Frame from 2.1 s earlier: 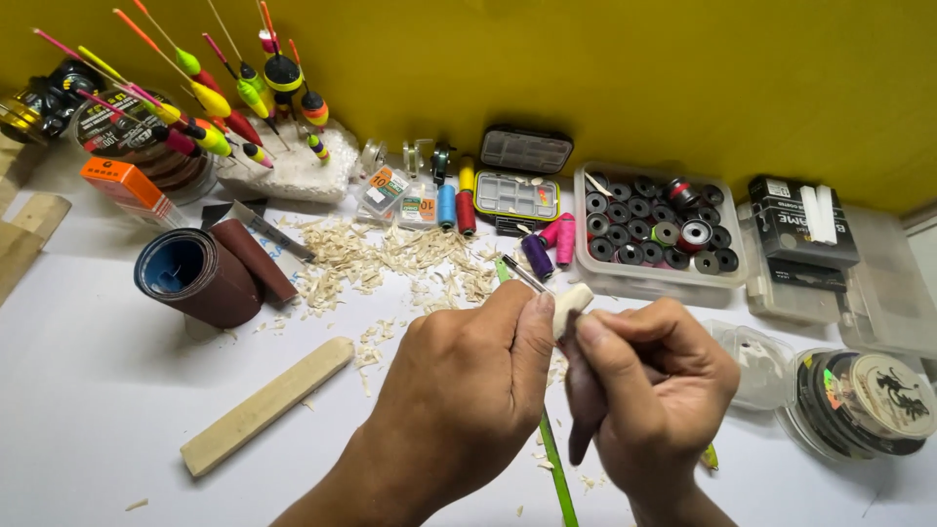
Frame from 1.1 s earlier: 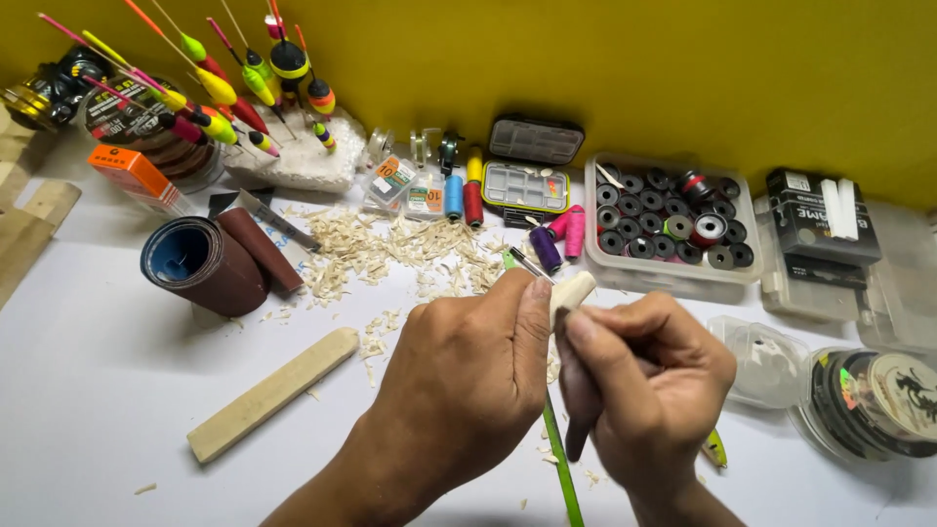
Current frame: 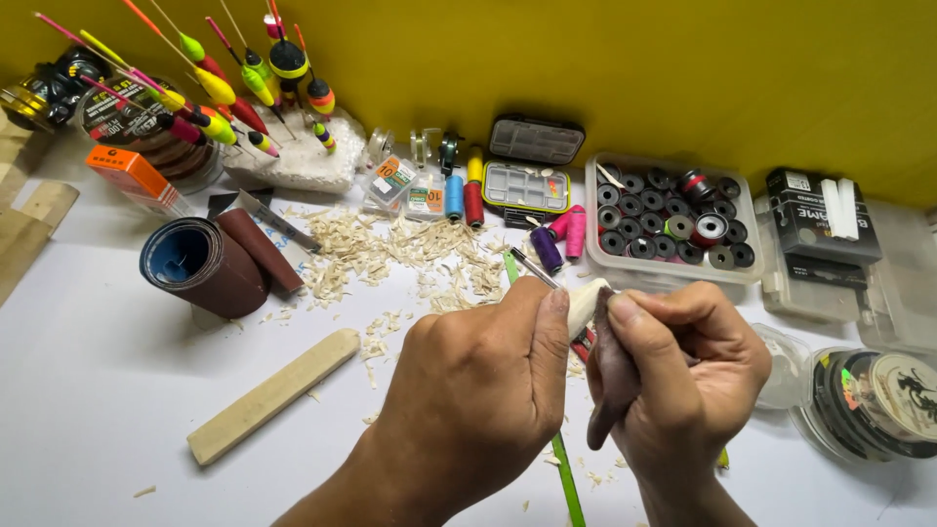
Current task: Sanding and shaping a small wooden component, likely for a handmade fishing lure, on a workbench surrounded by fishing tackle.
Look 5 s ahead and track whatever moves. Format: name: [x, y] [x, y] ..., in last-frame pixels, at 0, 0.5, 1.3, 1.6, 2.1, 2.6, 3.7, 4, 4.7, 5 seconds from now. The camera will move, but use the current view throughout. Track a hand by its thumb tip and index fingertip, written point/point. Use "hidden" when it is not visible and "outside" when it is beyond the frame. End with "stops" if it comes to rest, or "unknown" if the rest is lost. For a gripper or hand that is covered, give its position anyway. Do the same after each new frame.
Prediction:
small carved wooden lure body: [577, 309] [582, 314] [586, 307] [582, 310] [571, 330] [568, 322] [574, 322] [573, 324] [569, 321] [563, 317]
folded brown sandpaper piece: [612, 369] [624, 361] [589, 414] [588, 426] [615, 386] [609, 381] [619, 378] [608, 389] [602, 397] [630, 416]
left hand: [562, 306]/[540, 337] [567, 314]/[545, 344] [569, 307]/[551, 337] [560, 309]/[545, 339] [550, 306]/[539, 353] [551, 297]/[538, 350] [552, 307]/[534, 346] [551, 305]/[536, 343] [546, 300]/[528, 339] [537, 296]/[524, 344]
right hand: [625, 302]/[636, 331] [633, 287]/[642, 314] [593, 339]/[602, 365] [588, 355]/[603, 377] [632, 317]/[647, 350] [625, 309]/[636, 342] [633, 307]/[643, 341] [626, 321]/[642, 355] [617, 324]/[635, 354] [643, 347]/[656, 362]

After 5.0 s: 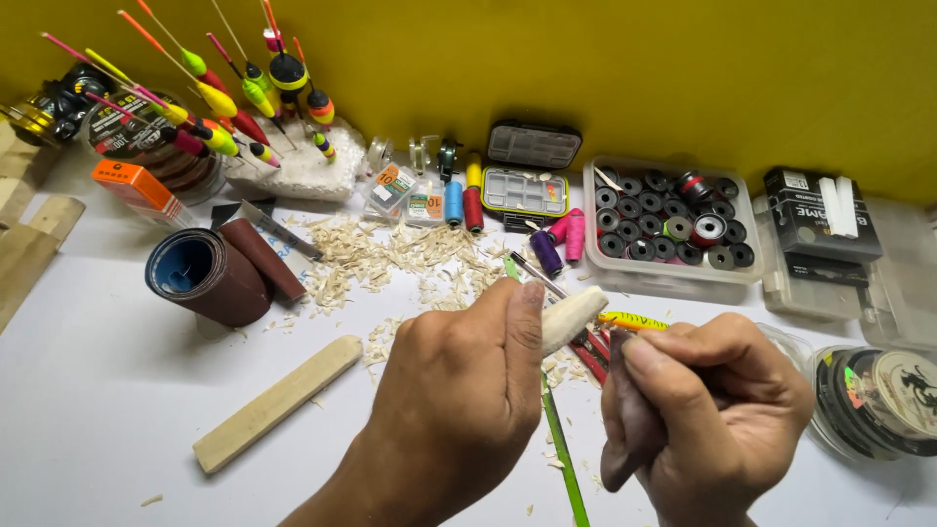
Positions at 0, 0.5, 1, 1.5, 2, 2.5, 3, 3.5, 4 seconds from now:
folded brown sandpaper piece: [627, 417] [590, 412] [589, 410] [582, 401] [579, 409] [579, 395] [593, 381] [586, 397] [587, 386]
right hand: [638, 348]/[651, 363] [588, 342]/[601, 369] [588, 342]/[608, 375] [583, 338]/[599, 364] [579, 352]/[589, 363] [585, 338]/[596, 364] [603, 320]/[614, 345] [601, 342]/[610, 356] [607, 330]/[616, 349]

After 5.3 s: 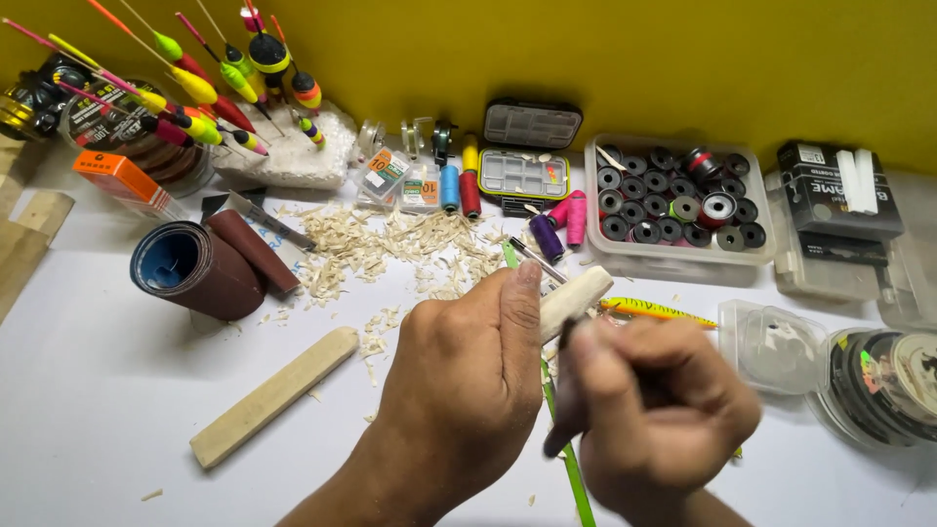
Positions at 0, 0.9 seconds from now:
folded brown sandpaper piece: [570, 392] [588, 369]
right hand: [590, 338]/[605, 357] [605, 308]/[621, 334]

